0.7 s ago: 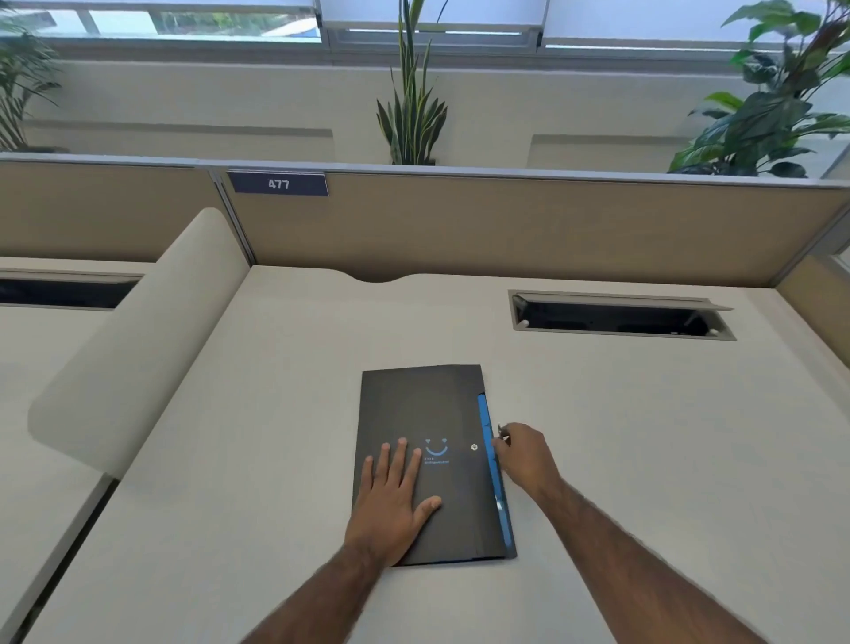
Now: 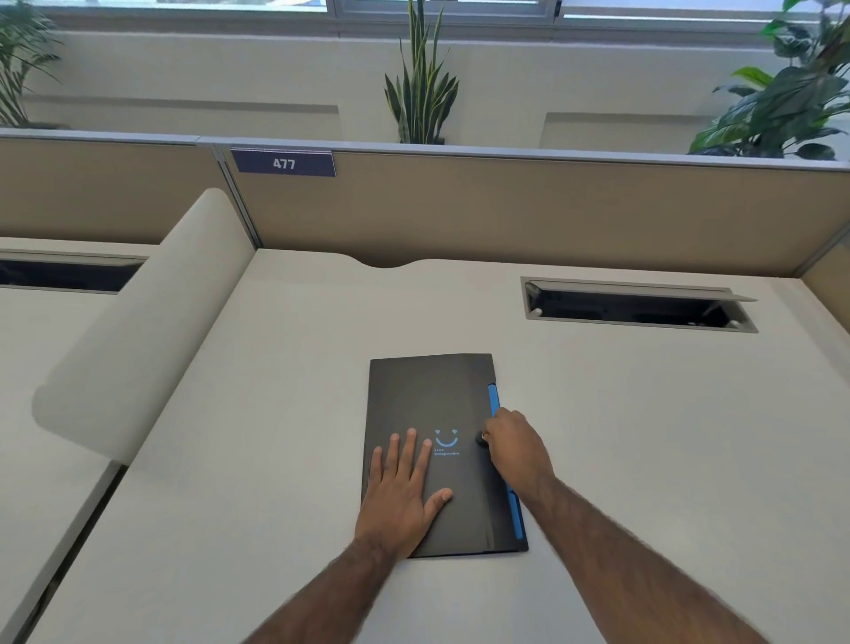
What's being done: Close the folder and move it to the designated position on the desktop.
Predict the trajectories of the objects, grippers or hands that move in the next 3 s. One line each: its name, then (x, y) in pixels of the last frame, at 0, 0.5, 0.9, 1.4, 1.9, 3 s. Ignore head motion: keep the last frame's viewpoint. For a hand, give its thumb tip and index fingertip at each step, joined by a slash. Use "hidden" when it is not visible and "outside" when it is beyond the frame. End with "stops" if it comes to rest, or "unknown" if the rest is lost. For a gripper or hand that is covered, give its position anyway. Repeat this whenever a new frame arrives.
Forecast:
black folder with blue smiley: (441, 451) (442, 452) (443, 454) (455, 407) (466, 328) (468, 309)
left hand: (447, 486)/(424, 438) (446, 486)/(424, 439) (403, 472)/(375, 438) (403, 401)/(398, 381) (413, 330)/(417, 315) (431, 329)/(422, 308)
right hand: (498, 436)/(496, 444) (499, 446)/(487, 440) (499, 466)/(509, 444) (515, 423)/(520, 411) (515, 343)/(522, 335) (510, 323)/(518, 320)

